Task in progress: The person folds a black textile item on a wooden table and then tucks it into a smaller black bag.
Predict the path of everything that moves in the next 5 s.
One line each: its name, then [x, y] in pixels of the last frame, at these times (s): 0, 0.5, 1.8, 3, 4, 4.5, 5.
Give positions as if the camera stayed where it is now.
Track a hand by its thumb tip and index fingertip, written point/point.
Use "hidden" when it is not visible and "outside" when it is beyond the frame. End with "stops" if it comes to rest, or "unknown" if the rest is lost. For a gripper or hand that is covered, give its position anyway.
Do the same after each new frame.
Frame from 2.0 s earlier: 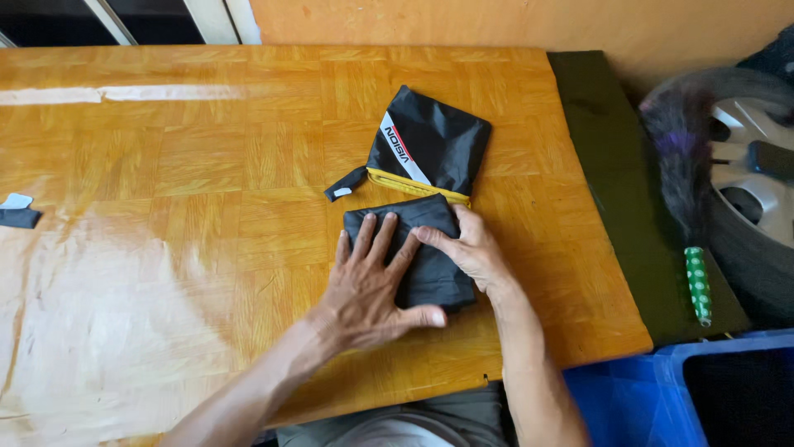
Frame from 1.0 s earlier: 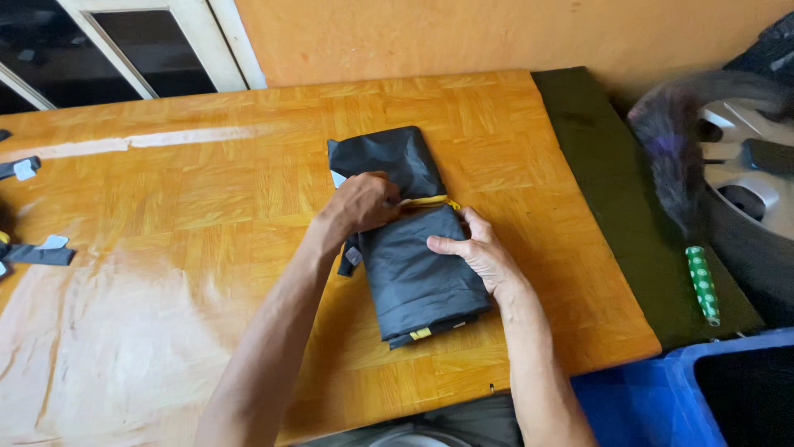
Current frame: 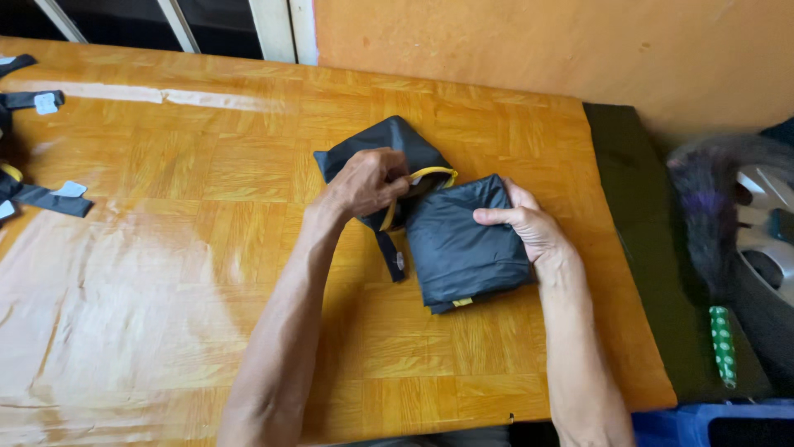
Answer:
folded black textile: [468, 245] [449, 248] [455, 260] [469, 271] [478, 209] [474, 205] [448, 218]
black pouch with yellow zipper: [385, 168] [410, 156] [439, 172] [443, 170] [510, 125] [525, 96] [489, 130]
left hand: [408, 181]/[401, 182] [418, 185]/[413, 185] [455, 183]/[453, 178] [482, 188]/[477, 190] [474, 194]/[454, 142] [467, 192]/[421, 118] [447, 202]/[443, 174]
right hand: [473, 216]/[478, 182] [457, 220]/[469, 187] [461, 210]/[476, 188] [468, 217]/[475, 205] [519, 174]/[535, 183] [529, 171]/[560, 166] [479, 201]/[502, 174]

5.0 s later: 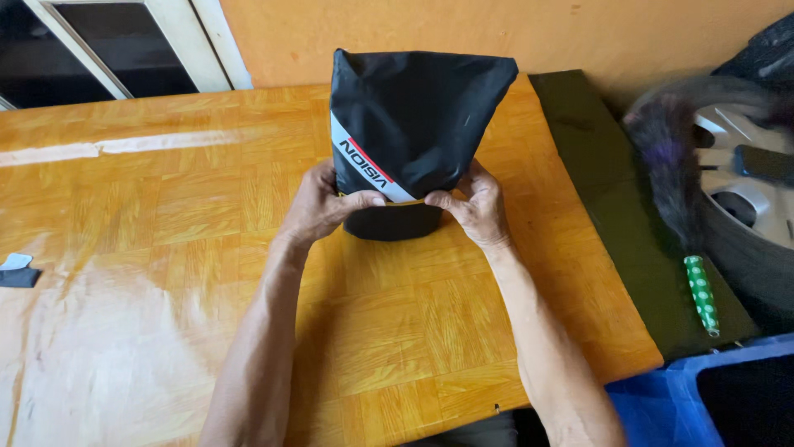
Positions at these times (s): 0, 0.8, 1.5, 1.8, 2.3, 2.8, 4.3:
folded black textile: [395, 220] [396, 227] [393, 203] [391, 209] [410, 235] [399, 241] [392, 220]
black pouch with yellow zipper: [412, 124] [409, 149] [392, 121] [390, 122] [423, 159] [404, 178] [393, 164]
left hand: [387, 204]/[377, 177] [383, 215]/[381, 195] [355, 155]/[359, 165] [353, 161]/[351, 165] [409, 224]/[386, 145] [395, 229]/[384, 192] [360, 162]/[319, 161]
right hand: [424, 196]/[442, 165] [420, 214]/[433, 185] [391, 217]/[439, 163] [398, 210]/[442, 183] [420, 210]/[444, 173] [408, 228]/[427, 188] [423, 181]/[452, 167]

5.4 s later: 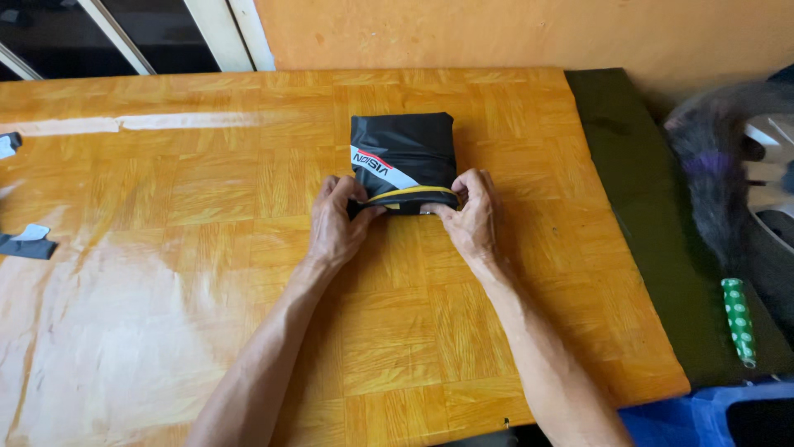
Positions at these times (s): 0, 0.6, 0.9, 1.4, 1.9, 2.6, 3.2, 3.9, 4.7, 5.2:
black pouch with yellow zipper: [402, 158] [398, 165] [404, 181] [405, 193] [401, 188] [399, 190] [415, 194] [403, 209] [387, 203] [386, 204]
left hand: [380, 208]/[362, 197] [363, 220]/[349, 215] [379, 243]/[367, 235] [370, 258]/[365, 251] [362, 231]/[356, 229] [384, 231]/[385, 233] [427, 250]/[406, 237] [374, 203]/[352, 153] [391, 245]/[381, 187] [384, 257]/[364, 166]
right hand: [422, 204]/[455, 188] [442, 213]/[458, 211] [436, 171]/[452, 160] [359, 191]/[378, 153] [353, 186]/[417, 128] [425, 178]/[455, 139] [397, 183]/[409, 154] [431, 151]/[441, 173] [377, 189]/[383, 160] [368, 196]/[384, 164]

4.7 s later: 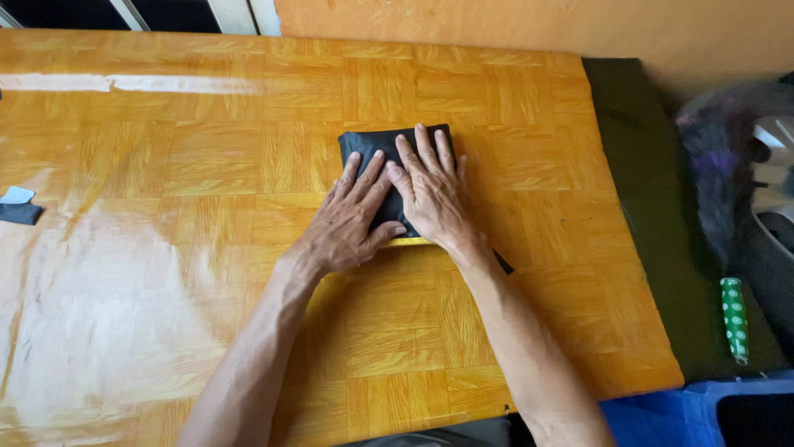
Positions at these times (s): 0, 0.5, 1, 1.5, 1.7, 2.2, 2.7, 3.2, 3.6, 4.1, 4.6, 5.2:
black pouch with yellow zipper: [401, 185] [398, 186] [396, 186] [399, 187] [398, 189] [396, 186] [397, 170] [388, 159] [393, 156] [393, 156] [389, 158] [368, 161]
left hand: [403, 228]/[395, 168] [396, 241]/[378, 145] [394, 248]/[367, 139] [398, 249]/[367, 144] [393, 221]/[362, 159] [381, 251]/[382, 186] [366, 223]/[375, 194] [360, 204]/[357, 206] [369, 212]/[362, 216] [367, 211]/[360, 210] [357, 218]/[358, 209] [387, 244]/[400, 193]
right hand: [391, 169]/[397, 139] [380, 176]/[397, 144] [376, 179]/[399, 134] [378, 185]/[400, 136] [403, 182]/[423, 144] [386, 260]/[389, 177] [407, 210]/[398, 166] [386, 223]/[406, 200] [371, 231]/[381, 231] [379, 229]/[385, 237] [383, 227]/[391, 233] [392, 220]/[392, 226]

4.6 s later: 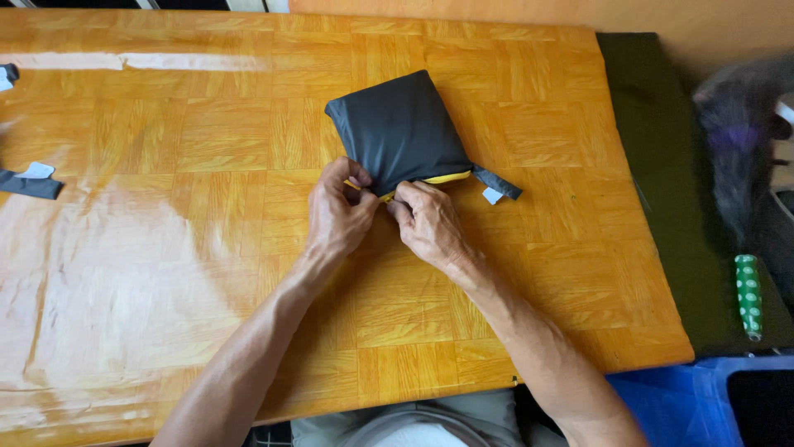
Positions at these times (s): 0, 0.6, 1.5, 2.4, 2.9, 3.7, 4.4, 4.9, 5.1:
black pouch with yellow zipper: [398, 133] [377, 135] [371, 131] [367, 139] [376, 152] [407, 202] [403, 213] [403, 226] [401, 223]
left hand: [367, 193]/[367, 184] [397, 219]/[409, 167] [376, 197]/[402, 169] [369, 198]/[394, 180] [350, 214]/[384, 196] [375, 156]/[351, 154] [358, 151]/[352, 173] [380, 159]/[360, 172] [372, 154]/[361, 169]
right hand: [393, 203]/[400, 209] [402, 195]/[401, 201] [412, 191]/[409, 180] [442, 179]/[436, 175] [464, 162]/[469, 164] [453, 149]/[441, 158] [426, 141]/[421, 170] [445, 132]/[437, 179] [458, 131]/[441, 174]

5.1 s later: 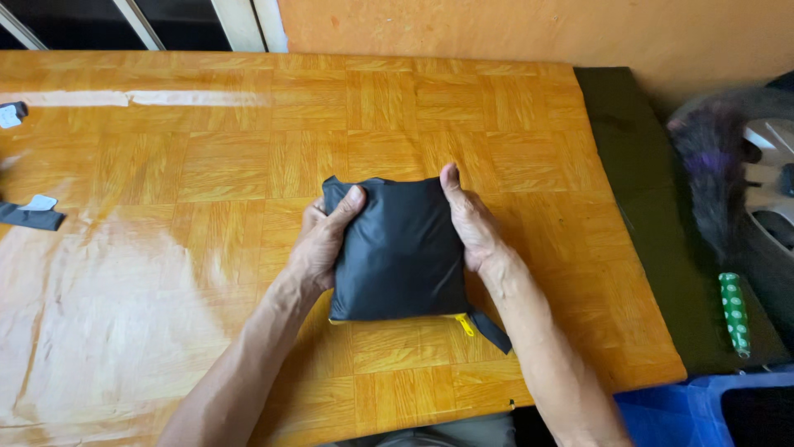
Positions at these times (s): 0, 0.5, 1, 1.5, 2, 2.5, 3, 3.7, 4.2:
black pouch with yellow zipper: [397, 248] [388, 220] [379, 250] [400, 221] [390, 231] [392, 242] [374, 232] stops
left hand: [368, 183]/[358, 197] [389, 204]/[359, 195] [360, 202]/[332, 168] [391, 206]/[373, 192] [347, 159]/[360, 187] [358, 179]/[347, 203] [364, 183]/[331, 194] [392, 248]/[374, 184] [383, 248]/[371, 188]
right hand: [450, 161]/[434, 201] [402, 216]/[403, 196] [382, 268]/[415, 166] [428, 175]/[430, 173] [422, 181]/[425, 203] [438, 172]/[437, 204] [390, 221]/[395, 198] [364, 252]/[377, 182] [362, 250]/[378, 186]

